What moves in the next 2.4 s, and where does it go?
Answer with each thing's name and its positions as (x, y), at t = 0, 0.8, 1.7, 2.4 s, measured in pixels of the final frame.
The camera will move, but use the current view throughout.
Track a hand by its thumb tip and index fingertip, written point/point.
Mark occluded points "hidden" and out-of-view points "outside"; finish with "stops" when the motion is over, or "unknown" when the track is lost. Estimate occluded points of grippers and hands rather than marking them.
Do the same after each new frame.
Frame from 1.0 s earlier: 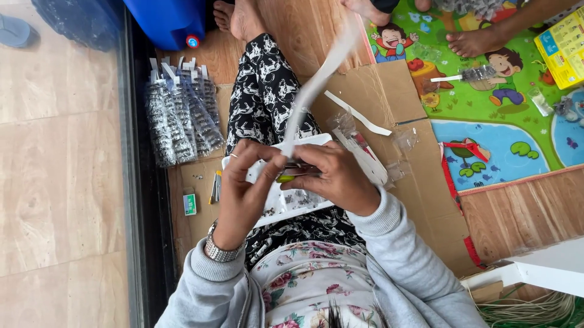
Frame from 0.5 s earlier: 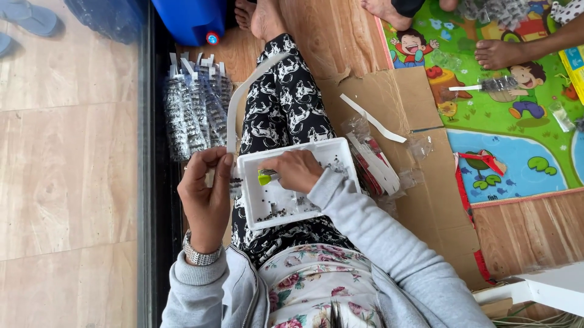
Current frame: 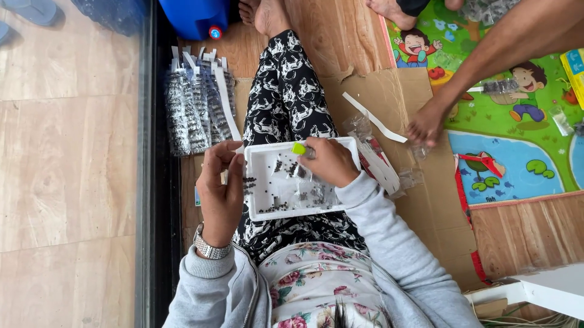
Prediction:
long white card strip with attached packets: (228, 114) (234, 106) (301, 97) (316, 94)
small green and black stapler: (304, 151) (320, 142) (356, 157) (349, 155)
small clear packet of dark pieces: (294, 169) (299, 165) (318, 162) (309, 162)
left hand: (237, 155)/(239, 143) (255, 162)/(266, 158) (292, 155)/(314, 153) (317, 170)/(305, 128)
right hand: (301, 162)/(300, 151) (298, 158)/(302, 156) (326, 173)/(331, 176) (323, 162)/(325, 163)

